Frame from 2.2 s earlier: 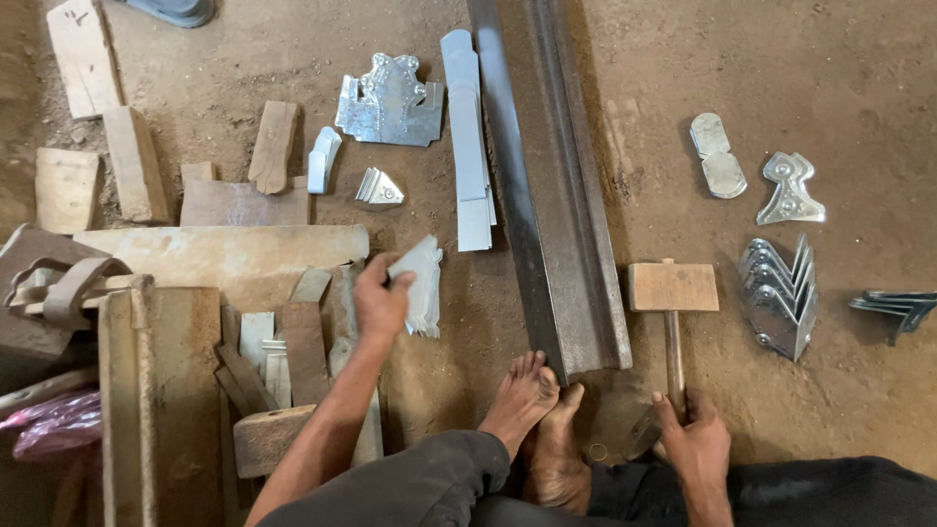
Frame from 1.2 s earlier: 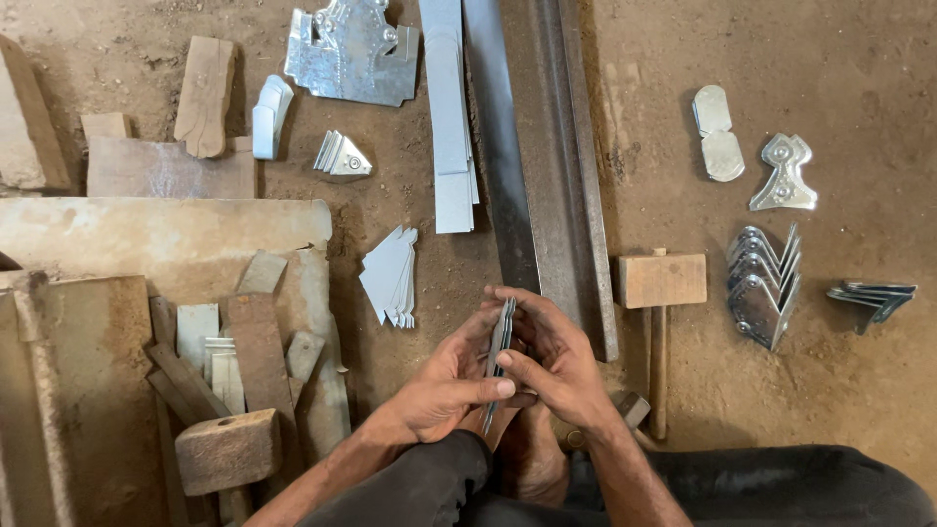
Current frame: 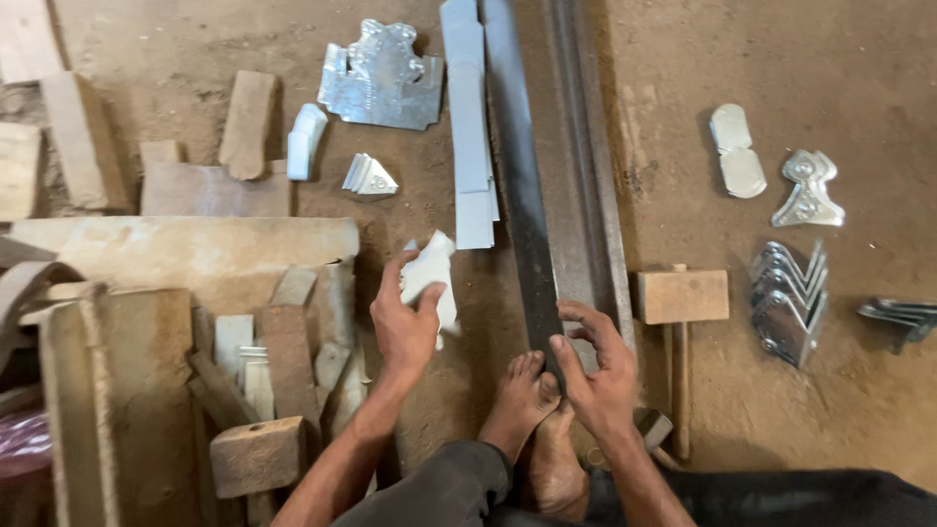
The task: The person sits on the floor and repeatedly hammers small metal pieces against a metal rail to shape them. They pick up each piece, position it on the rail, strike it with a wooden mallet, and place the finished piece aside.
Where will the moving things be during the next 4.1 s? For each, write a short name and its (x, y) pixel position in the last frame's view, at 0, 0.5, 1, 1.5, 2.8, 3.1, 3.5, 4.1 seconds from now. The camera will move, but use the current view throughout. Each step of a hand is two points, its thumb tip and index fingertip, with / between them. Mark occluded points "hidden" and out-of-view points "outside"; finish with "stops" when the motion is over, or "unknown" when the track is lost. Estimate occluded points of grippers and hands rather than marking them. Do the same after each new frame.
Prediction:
wooden mallet: (682, 313) (682, 313) (682, 313) (682, 313) (668, 302) (691, 280) (765, 272) (606, 303)
triangular sheet metal pieces: (430, 278) (529, 292) (526, 289) (498, 259) (541, 267) (540, 264) stops
left hand: (444, 285)/(422, 255) (523, 310)/(515, 266) (517, 308)/(510, 263) (501, 275)/(491, 231) (537, 273)/(529, 236) (536, 273)/(530, 236) (535, 275)/(528, 241) (531, 277)/(526, 245)
right hand: (549, 338)/(560, 305) (543, 346)/(547, 294) (541, 349)/(544, 301) (639, 358)/(677, 330) (681, 393)/(697, 389) (711, 393)/(689, 388) (733, 392)/(702, 380) (658, 406)/(660, 414)

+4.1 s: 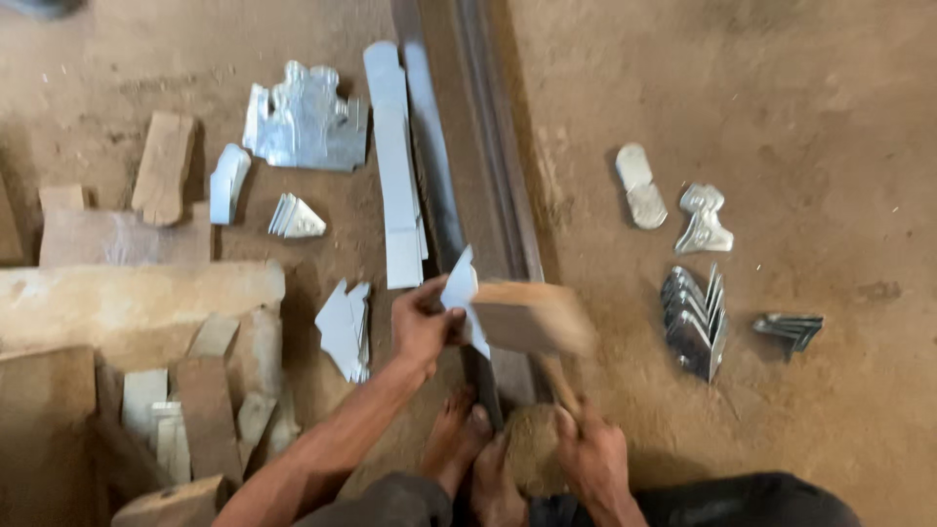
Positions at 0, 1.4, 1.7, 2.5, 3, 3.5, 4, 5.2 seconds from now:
wooden mallet: (536, 331) hidden hidden (609, 278) (561, 302) (637, 272) (554, 303) (629, 341)
triangular sheet metal pieces: (464, 296) (471, 295) (469, 292) (470, 284) (463, 286) (474, 282) (463, 286) (383, 352)
left hand: (461, 311)/(456, 279) (466, 303)/(461, 286) (463, 305)/(458, 288) (466, 307)/(459, 290) (467, 304)/(456, 284) (474, 302)/(452, 283) (473, 303)/(449, 284) (407, 348)/(378, 314)
right hand: (588, 427)/(592, 434) (734, 456)/(703, 448) (683, 438)/(645, 431) (597, 398)/(582, 414) (602, 384)/(585, 402) (614, 380)/(588, 400) (608, 385)/(582, 415) (612, 418)/(634, 411)

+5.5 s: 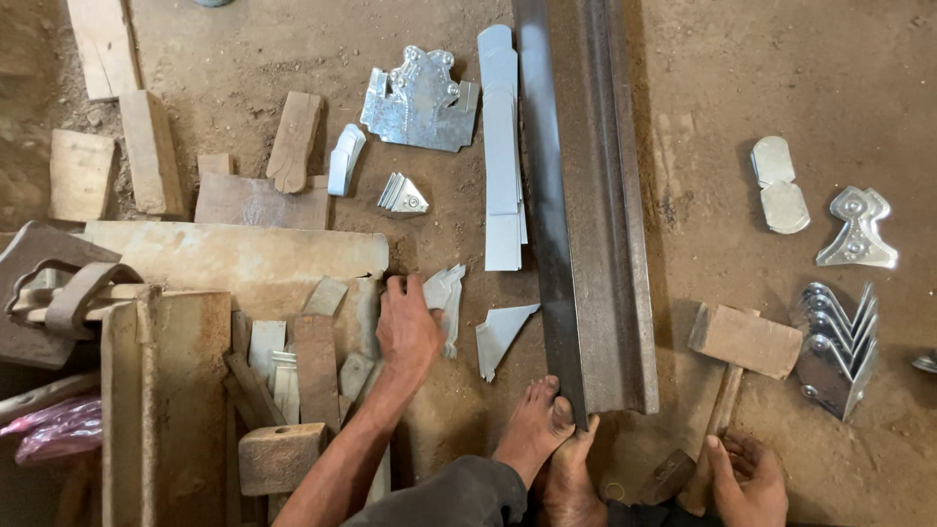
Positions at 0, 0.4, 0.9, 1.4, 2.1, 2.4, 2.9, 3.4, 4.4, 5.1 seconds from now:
wooden mallet: (741, 357) (742, 357) (742, 357) (742, 357) (742, 357) (742, 357) (783, 351) outside outside outside
triangular sheet metal pieces: hidden (427, 289) (441, 293) (550, 306) (544, 302) (520, 284) (556, 285) stops
left hand: (440, 314)/(418, 282) (436, 306)/(415, 277) (435, 308)/(420, 286) (548, 308)/(538, 267) (542, 322)/(537, 278) (528, 294)/(519, 253) (545, 287)/(545, 249) (557, 289)/(558, 250) (557, 285)/(556, 251) (555, 288)/(554, 257)
right hand: (709, 437)/(730, 433) (706, 435)/(731, 426) (710, 432)/(734, 424) (554, 374)/(573, 313) (556, 365)/(560, 320) (610, 394)/(646, 359) (725, 460)/(736, 457) (732, 498)/(722, 491) (822, 439)/(772, 422) (722, 443)/(685, 429)

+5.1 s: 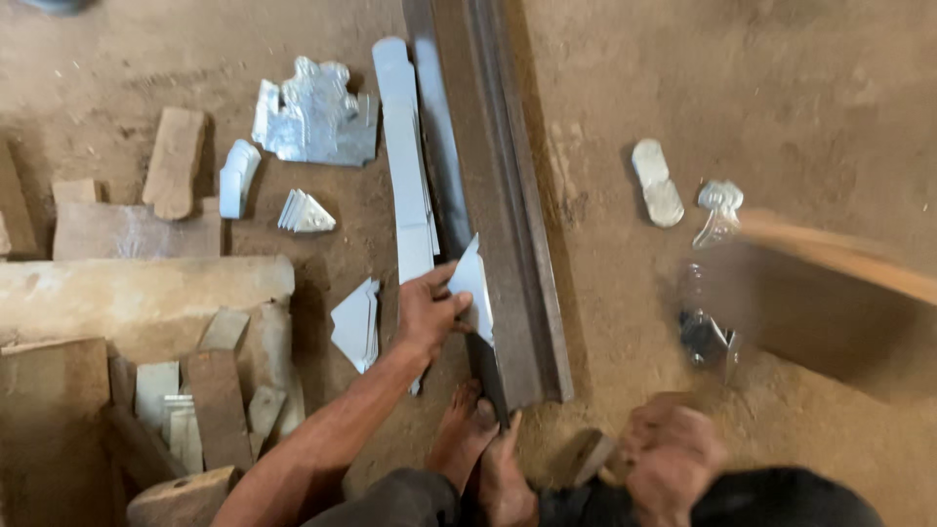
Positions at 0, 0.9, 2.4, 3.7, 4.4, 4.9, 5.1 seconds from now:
wooden mallet: (802, 325) (879, 442) (613, 278) (701, 291) (640, 344) (631, 346) (631, 343)
triangular sheet metal pieces: (471, 287) (473, 287) (473, 286) (478, 283) (475, 284) (415, 346) (415, 346)
left hand: (469, 295)/(467, 265) (476, 297)/(472, 278) (476, 294)/(470, 279) (482, 300)/(458, 279) (501, 297)/(468, 268) (409, 343)/(377, 307) (371, 328)/(336, 296)
right hand: (624, 422)/(595, 414) (767, 415)/(726, 406) (610, 365)/(603, 405) (629, 387)/(600, 409) (628, 433)/(636, 453) (622, 426)/(636, 422) (621, 424)/(635, 421)

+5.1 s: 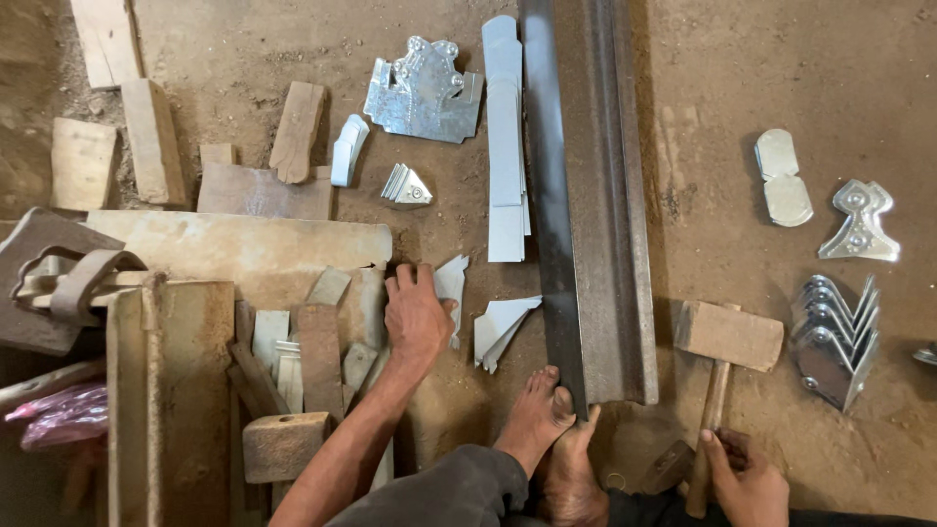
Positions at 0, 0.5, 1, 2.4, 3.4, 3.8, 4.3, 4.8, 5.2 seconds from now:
wooden mallet: (726, 353) (726, 352) (725, 350) (725, 350) (725, 350) (725, 350) (725, 350) (720, 354) (757, 340)
triangular sheet metal pieces: hidden hidden (446, 283) (441, 291) (549, 292) (551, 291) (547, 285) (542, 270) (564, 278)
left hand: (454, 302)/(425, 268) (454, 307)/(420, 276) (462, 304)/(445, 263) (429, 328)/(421, 276) (544, 310)/(538, 265) (543, 299)/(538, 265) (547, 301)/(538, 259) (531, 271)/(526, 232) (558, 282)/(561, 249)
right hand: (705, 437)/(720, 437) (705, 435)/(722, 438) (710, 425)/(735, 414) (594, 344)/(596, 313) (556, 353)/(566, 292) (544, 348)/(564, 293) (542, 338)/(560, 295) (682, 429)/(717, 415) (707, 451)/(717, 440)

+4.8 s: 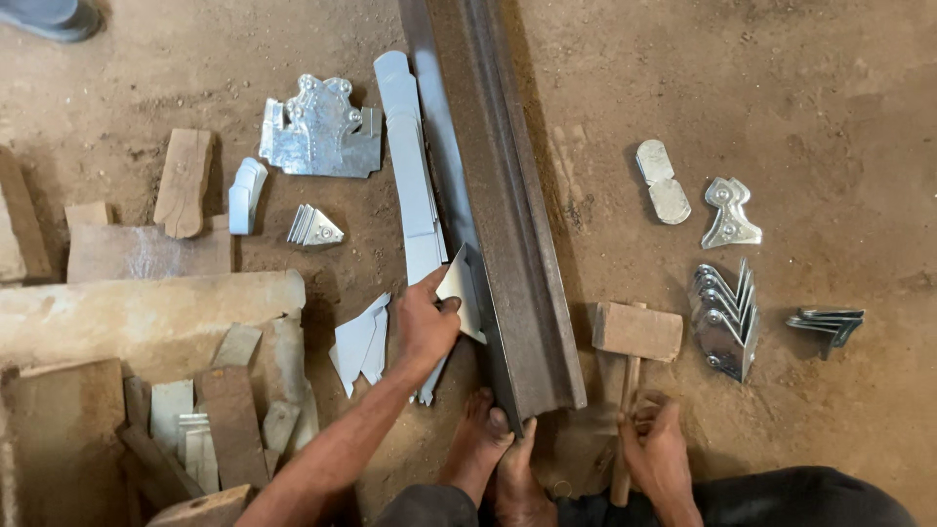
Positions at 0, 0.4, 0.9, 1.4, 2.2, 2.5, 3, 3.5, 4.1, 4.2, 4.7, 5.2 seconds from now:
wooden mallet: (637, 348) (663, 332) (710, 392) (568, 299) (792, 484) (907, 365) (552, 321) (687, 268) (878, 477) (540, 306) (848, 406) (737, 263)
triangular sheet metal pieces: (463, 294) (484, 299) (486, 296) (485, 294) (484, 297) (481, 295) (480, 294) (479, 294) (474, 300) (471, 296) (475, 303) (478, 295)
left hand: (452, 297)/(442, 259) (479, 304)/(478, 271) (481, 302)/(475, 270) (480, 302)/(480, 272) (479, 302)/(478, 274) (477, 299)/(473, 273) (477, 302)/(472, 277) (476, 299)/(476, 285) (473, 303)/(470, 291) (472, 304)/(468, 291) (474, 306)/(471, 290) (481, 303)/(469, 280)
right hand: (616, 425)/(644, 405) (638, 443)/(645, 430) (615, 429)/(616, 423) (591, 387)/(573, 412) (672, 438)/(666, 413) (643, 435)/(620, 412) (598, 391)/(596, 393) (673, 381)/(653, 399) (681, 437)/(645, 435) (605, 394)/(593, 409) (639, 407)/(611, 419) (680, 378)/(647, 399)

